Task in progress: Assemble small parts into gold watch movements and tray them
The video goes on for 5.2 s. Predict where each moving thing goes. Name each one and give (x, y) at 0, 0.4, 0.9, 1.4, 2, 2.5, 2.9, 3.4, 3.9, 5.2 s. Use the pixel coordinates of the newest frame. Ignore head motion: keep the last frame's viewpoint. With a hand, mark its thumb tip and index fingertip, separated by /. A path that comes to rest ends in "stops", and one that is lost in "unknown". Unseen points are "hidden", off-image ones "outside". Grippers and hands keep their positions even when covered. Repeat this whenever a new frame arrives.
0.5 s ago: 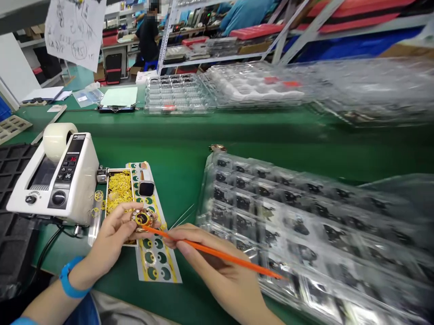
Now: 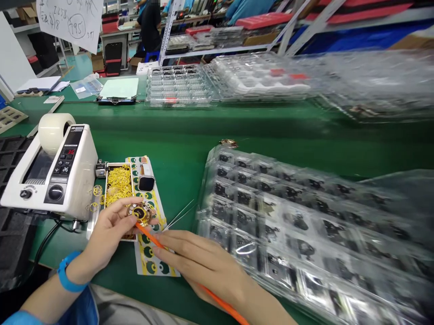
gold watch case: (140, 213) (143, 218) (145, 219) (145, 233) (146, 230) (157, 225) (154, 220) (116, 194) (128, 204) (156, 234)
orange plastic stick: (193, 280) (224, 266) (186, 277) (265, 243) (227, 249) (182, 234) (201, 233) (146, 228) (182, 221) (159, 243)
metal tweezers: (176, 218) (176, 218) (176, 218) (176, 218) (176, 218) (176, 218) (176, 218) (176, 218) hidden (222, 218)
left hand: (143, 215)/(144, 201) (154, 226)/(150, 204) (156, 228)/(152, 206) (166, 237)/(154, 230) (160, 227)/(154, 220) (160, 236)/(167, 214) (152, 226)/(156, 207) (119, 200)/(115, 178) (128, 210)/(130, 188) (161, 248)/(168, 216)
right hand: (176, 259)/(152, 254) (182, 239)/(169, 236) (171, 252)/(148, 240) (239, 224)/(203, 240) (192, 229)/(181, 239) (169, 222)/(162, 229) (169, 231)/(173, 242) (136, 227)/(142, 236) (164, 222)/(164, 233) (202, 227)/(200, 220)

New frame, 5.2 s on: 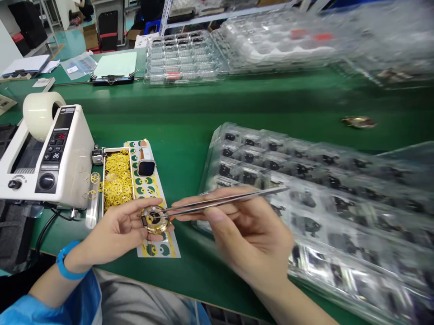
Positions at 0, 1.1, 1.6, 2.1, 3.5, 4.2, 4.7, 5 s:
gold watch case: (155, 219) (155, 219) (148, 213) (147, 214) (151, 213) (151, 214) (151, 214) (153, 218)
metal tweezers: (227, 199) (229, 211) (273, 236) (205, 198) (241, 261) (240, 263) (241, 262) (248, 268)
left hand: (160, 233)/(168, 201) (157, 234)/(167, 200) (151, 210)/(154, 202) (154, 214)/(153, 203) (154, 226)/(161, 196) stops
right hand: (206, 210)/(203, 203) (202, 218)/(202, 211) (236, 230)/(228, 227) (208, 193)/(207, 196) (180, 237)/(171, 242) (183, 237)/(170, 245) (180, 237)/(167, 243) (189, 247)/(180, 238)

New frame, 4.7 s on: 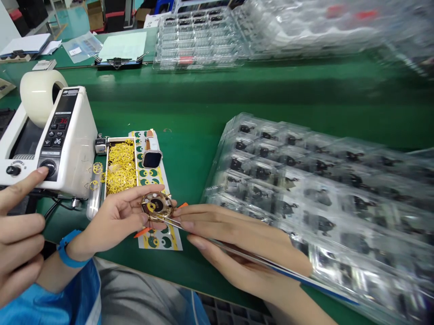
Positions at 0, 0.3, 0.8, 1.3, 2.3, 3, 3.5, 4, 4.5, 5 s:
gold watch case: (157, 206) (159, 209) (163, 213) (163, 215) stops
right hand: (186, 230)/(174, 236) (198, 241)/(189, 232) (202, 237)/(185, 239) (201, 240)/(186, 244) (197, 238)/(185, 236) (199, 237)/(182, 234) (194, 239)/(180, 236) (205, 242)/(185, 238) (201, 241)/(195, 234) (203, 236)/(193, 229)

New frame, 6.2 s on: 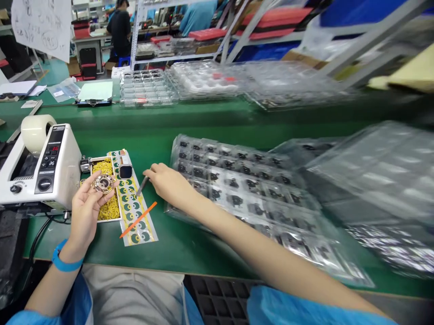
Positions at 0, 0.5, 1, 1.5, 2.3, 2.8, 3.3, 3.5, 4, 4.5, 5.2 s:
gold watch case: (103, 184) (111, 187) (119, 193) (127, 197) (134, 197) (131, 198) (130, 198) (130, 197) (128, 205) (126, 200) (129, 204)
orange plastic stick: (138, 220) (135, 230) (335, 243) (299, 234) (157, 184) (151, 193) (148, 193) (146, 194) (146, 195) (162, 214) (152, 203)
metal tweezers: (142, 185) (141, 174) stops
small dark watch component: hidden hidden hidden (248, 209) (135, 197) (132, 197) (130, 197) (130, 196) hidden hidden hidden
left hand: (104, 187)/(101, 171) (111, 190)/(108, 186) (120, 193)/(117, 180) (129, 201)/(130, 186) (137, 205)/(134, 189) (137, 199)/(132, 193) (137, 196)/(129, 194) (134, 194)/(127, 193) (135, 203)/(135, 208) (131, 197)/(120, 203) (139, 203)/(138, 195)
right hand: (156, 176)/(148, 180) (134, 218)/(133, 219) (321, 236)/(291, 230) (252, 216)/(243, 217) (139, 195)/(139, 201) (136, 196)/(136, 203) (137, 197)/(136, 203) (135, 195)/(137, 197) (138, 200)/(140, 207) (141, 213)/(133, 218) (138, 201)/(131, 202)

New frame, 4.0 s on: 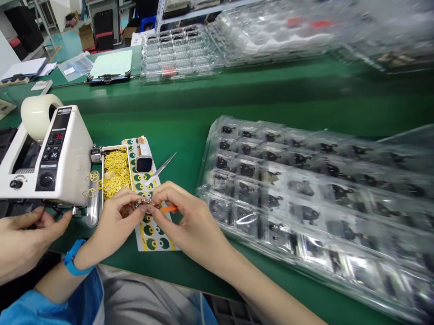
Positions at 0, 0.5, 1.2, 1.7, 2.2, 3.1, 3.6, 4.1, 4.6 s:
gold watch case: (141, 208) (139, 204) (143, 210) (143, 211) (139, 213) (128, 201) (143, 205) (158, 209) (158, 231)
orange plastic stick: (170, 209) (200, 259) (181, 230) (182, 233) (192, 223) (195, 215) (189, 218) (184, 220) (193, 232)
left hand: (151, 206)/(150, 212) (146, 202)/(132, 206) (156, 210)/(155, 197) (152, 212)/(154, 200) (151, 209)/(137, 205) (136, 201)/(140, 202) (55, 225)/(71, 218) (44, 219)/(48, 236) (153, 235)/(140, 254)
right hand: (155, 203)/(157, 213) (159, 225)/(148, 231) (155, 207)/(146, 208) (154, 208)/(149, 209) (161, 206)/(155, 208) (153, 198)/(158, 225) unknown

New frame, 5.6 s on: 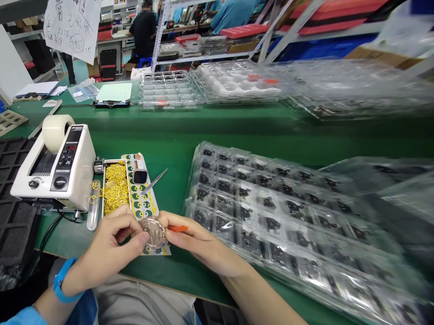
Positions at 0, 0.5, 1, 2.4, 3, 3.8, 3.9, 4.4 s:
gold watch case: (153, 233) (151, 232) (137, 253) (163, 149) stops
orange plastic stick: (177, 228) (178, 226) (169, 234) (168, 181) stops
white box of yellow rings: (116, 190) (116, 190) (116, 190) (118, 218) (118, 242) (113, 275) (109, 297) outside
strip of clear tape: (153, 240) (140, 232) hidden hidden hidden hidden hidden hidden
left hand: (147, 231)/(139, 248) (126, 219)/(131, 223) (167, 271)/(165, 234) (112, 253)/(112, 252) (83, 281)/(84, 287) (79, 299)/(81, 283) (62, 310)/(70, 293) outside/(53, 321)
right hand: (165, 230)/(165, 243) (166, 229)/(167, 241) (157, 246)/(144, 251) (121, 159)/(122, 156) (127, 170)/(128, 173) (148, 204)/(149, 207) stops

